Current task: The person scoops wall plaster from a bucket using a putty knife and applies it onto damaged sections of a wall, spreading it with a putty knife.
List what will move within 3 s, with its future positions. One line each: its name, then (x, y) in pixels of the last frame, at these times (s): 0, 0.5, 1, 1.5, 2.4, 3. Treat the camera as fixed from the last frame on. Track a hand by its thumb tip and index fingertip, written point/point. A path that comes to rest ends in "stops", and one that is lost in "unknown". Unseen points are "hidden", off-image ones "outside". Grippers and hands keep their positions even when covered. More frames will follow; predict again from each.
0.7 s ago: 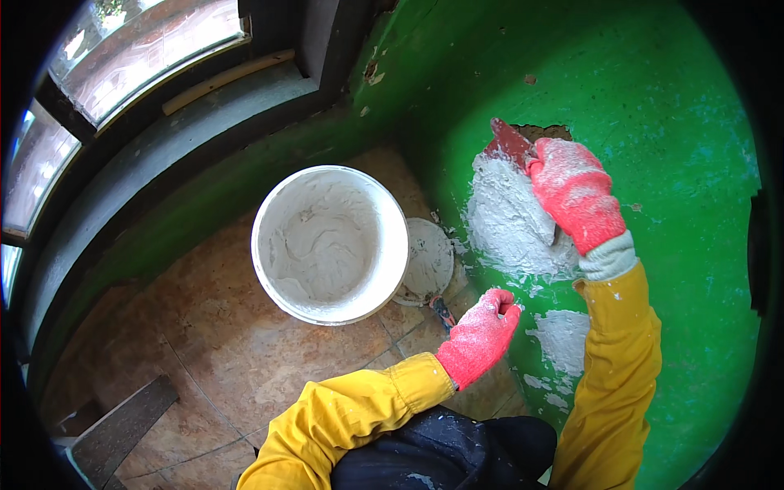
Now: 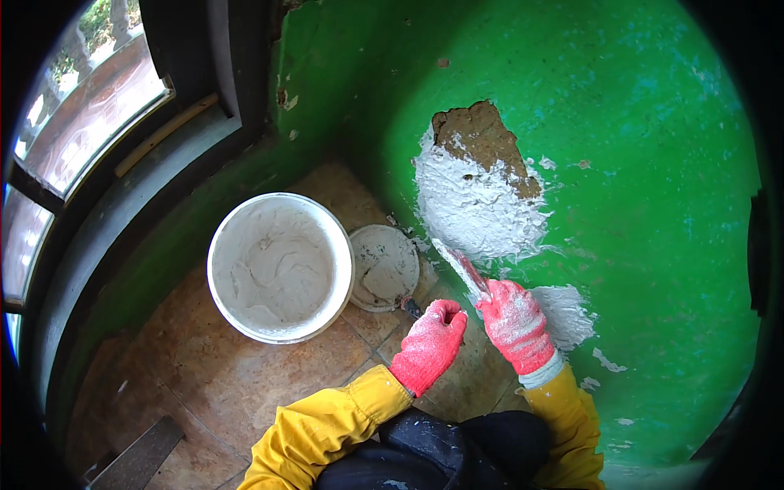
plaster-covered putty knife: (463, 269) (483, 262) (473, 274) (482, 272) (544, 277) (572, 259)
left hand: (462, 316)/(457, 313) (470, 321)/(464, 318) (469, 313)/(464, 309) (476, 316)/(471, 310) (489, 322)/(483, 316) (492, 324)/(486, 318)
right hand: (484, 303)/(489, 287) (497, 299)/(502, 274) (494, 309)/(493, 286) (499, 309)/(501, 285) (558, 313)/(564, 286) (592, 288)/(592, 265)

